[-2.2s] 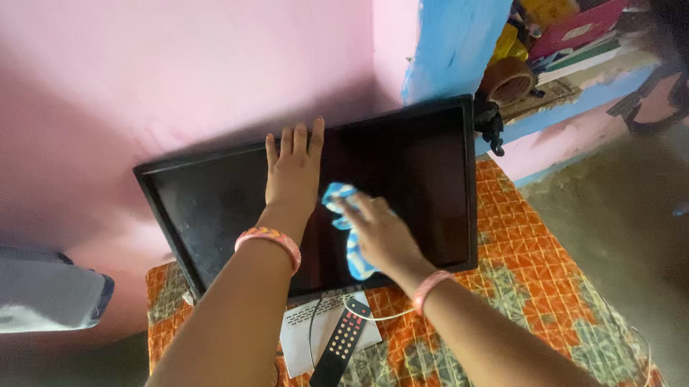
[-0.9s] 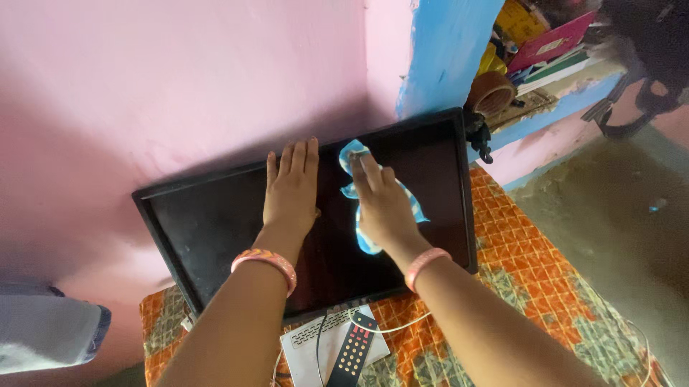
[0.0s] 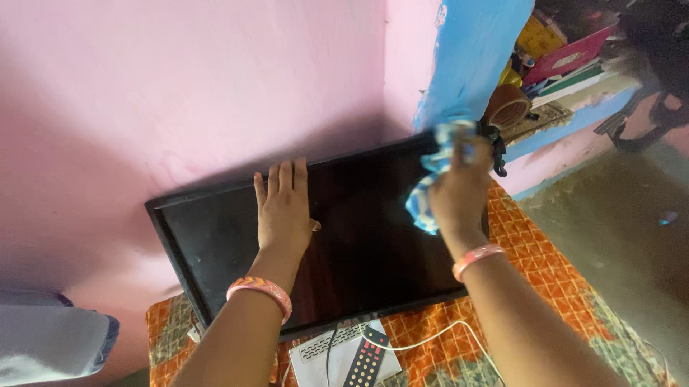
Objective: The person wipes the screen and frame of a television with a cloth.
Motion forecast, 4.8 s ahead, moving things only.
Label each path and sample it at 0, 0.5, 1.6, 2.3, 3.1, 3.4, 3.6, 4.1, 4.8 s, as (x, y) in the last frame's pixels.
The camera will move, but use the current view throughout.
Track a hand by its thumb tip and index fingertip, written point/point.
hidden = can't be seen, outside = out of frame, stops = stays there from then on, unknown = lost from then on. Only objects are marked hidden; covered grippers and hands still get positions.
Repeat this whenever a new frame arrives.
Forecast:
blue and white striped cloth: (437, 177) (398, 196) (347, 233) (345, 235) (410, 213) (440, 276) (437, 241) (438, 268) (442, 256)
left hand: (317, 227)/(298, 158) (315, 225)/(296, 158) (312, 224)/(296, 161) (303, 215)/(293, 162) (299, 211)/(290, 160) (308, 224)/(292, 161) (309, 225)/(292, 162) (310, 228)/(293, 164) (314, 229)/(295, 164)
right hand: (443, 176)/(451, 124) (410, 203)/(399, 156) (354, 227)/(330, 202) (352, 235)/(323, 205) (418, 208)/(428, 173) (444, 266)/(470, 237) (438, 236)/(456, 199) (436, 263)/(458, 225) (433, 264)/(454, 221)

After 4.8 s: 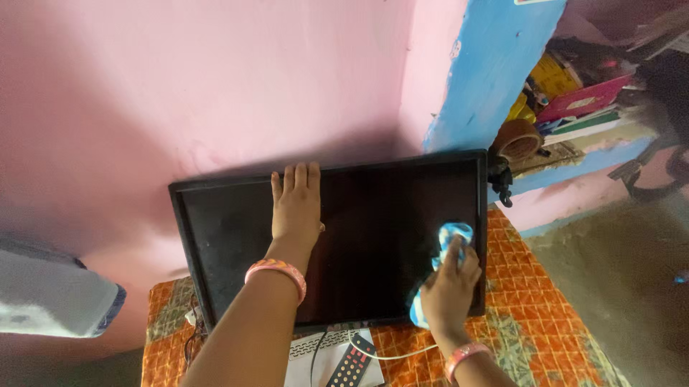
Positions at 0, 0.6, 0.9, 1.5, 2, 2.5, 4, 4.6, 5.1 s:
blue and white striped cloth: (441, 269) (407, 256) (411, 233) (418, 223) (435, 217) (394, 254) (409, 234) (411, 201) (308, 218)
left hand: (321, 225)/(312, 162) (321, 222)/(314, 161) (322, 224)/(314, 163) (320, 225)/(313, 162) (319, 224)/(313, 161) (276, 206)/(293, 164) (274, 204)/(276, 166) (274, 203)/(276, 169) (273, 204)/(270, 173)
right hand: (432, 275)/(458, 236) (417, 264)/(407, 222) (418, 240)/(415, 195) (423, 229)/(423, 187) (440, 224)/(441, 181) (397, 256)/(388, 231) (419, 242)/(408, 200) (423, 205)/(418, 156) (323, 211)/(304, 181)

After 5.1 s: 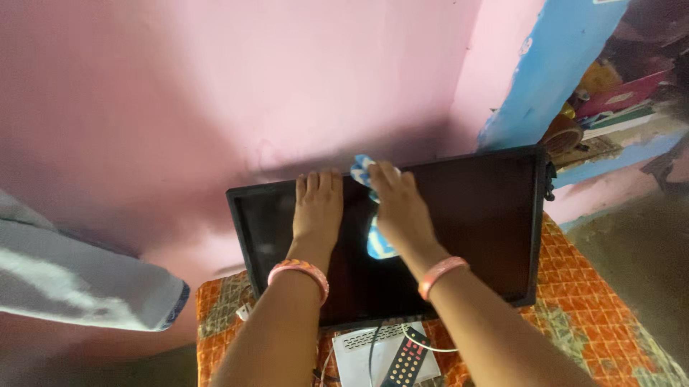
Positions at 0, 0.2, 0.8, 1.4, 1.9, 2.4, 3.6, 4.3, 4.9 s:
blue and white striped cloth: (374, 209) (440, 201) (435, 211) (481, 229) (480, 218) (383, 224) (465, 209) (518, 217) (530, 215)
black flat-screen television: (391, 241) (388, 246) (377, 251) (396, 258) (402, 235) (403, 232) (406, 232) (403, 237) (410, 241)
left hand: (334, 196)/(333, 166) (329, 205)/(327, 170) (317, 229)/(319, 180) (342, 196)/(340, 186) (346, 201)/(344, 186) (342, 197)/(348, 189) (348, 194)/(348, 183) (346, 197)/(349, 192) (352, 202)/(352, 193)
right hand: (389, 201)/(370, 172) (448, 203)/(442, 159) (441, 195)/(431, 158) (487, 195)/(482, 171) (491, 191)/(486, 164) (400, 204)/(381, 174) (462, 188)/(446, 171) (503, 191)/(490, 169) (503, 206)/(496, 162)

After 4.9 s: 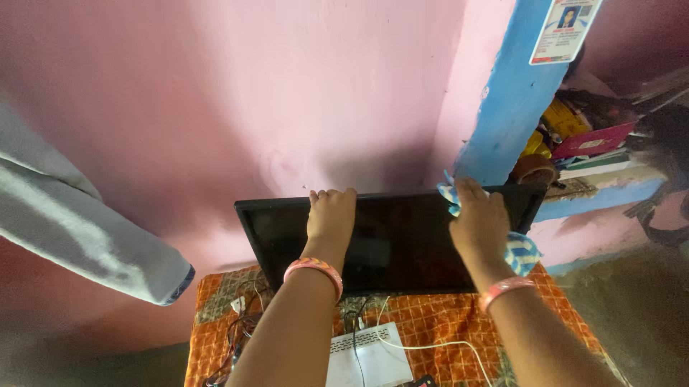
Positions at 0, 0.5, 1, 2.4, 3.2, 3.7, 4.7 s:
blue and white striped cloth: (484, 224) (436, 230) (384, 238) (362, 247) (379, 241) (316, 240) (369, 230)
left hand: (342, 206)/(343, 199) (341, 208)/(343, 202) (342, 210)/(342, 204) (325, 216)/(336, 207) (265, 248)/(276, 201) (263, 244)/(265, 196) (269, 236)/(269, 195)
right hand: (464, 215)/(458, 179) (446, 214)/(431, 192) (390, 205)/(381, 188) (379, 219)/(363, 197) (381, 228)/(366, 201) (329, 226)/(308, 199) (358, 227)/(342, 187)

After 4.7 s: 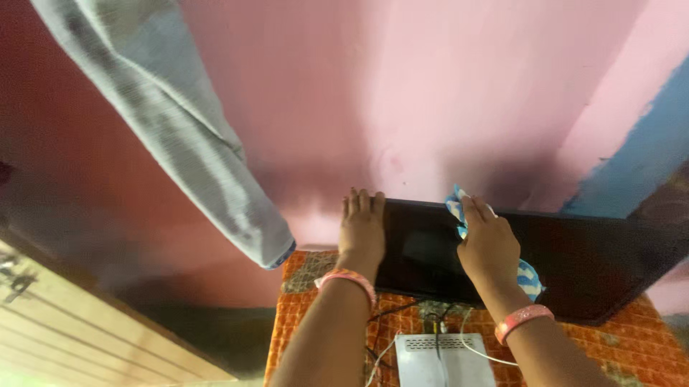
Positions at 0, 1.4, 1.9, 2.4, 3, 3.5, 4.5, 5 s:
blue and white striped cloth: (484, 243) (399, 234) (447, 234) (476, 241) (442, 236) (528, 242) (523, 246) (641, 259)
black flat-screen television: (501, 260) (491, 251) (487, 248) (491, 250) (499, 254) (491, 253) stops
left hand: (370, 229)/(376, 190) (377, 217)/(372, 185) (373, 212)/(374, 177) (371, 228)/(371, 181) (367, 221)/(373, 182) (369, 229)/(368, 182) (442, 246)/(447, 191) (461, 252)/(472, 198)
right hand: (471, 237)/(462, 196) (410, 220)/(400, 190) (446, 210)/(436, 189) (490, 216)/(482, 194) (452, 218)/(439, 199) (527, 228)/(527, 197) (531, 243)/(531, 204) (650, 252)/(642, 207)

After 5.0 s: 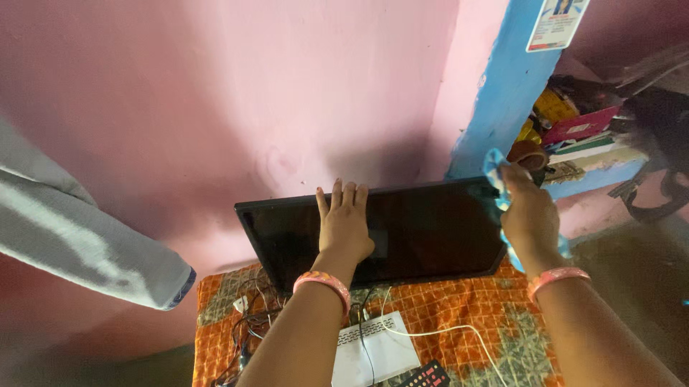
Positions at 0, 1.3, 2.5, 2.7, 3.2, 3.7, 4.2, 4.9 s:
blue and white striped cloth: (508, 210) (524, 207) (394, 229) (455, 219) (366, 225) (425, 222) (302, 233) (350, 228)
left hand: (362, 240)/(362, 185) (361, 243)/(361, 189) (360, 241)/(359, 187) (343, 241)/(355, 187) (291, 246)/(291, 191) (274, 248)/(291, 196) (281, 251)/(286, 197) (279, 255)/(286, 201)
right hand: (515, 202)/(500, 163) (521, 197)/(523, 160) (416, 225)/(397, 177) (465, 216)/(453, 174) (369, 229)/(358, 189) (436, 211)/(423, 179) (315, 225)/(299, 189) (362, 230)/(359, 196)

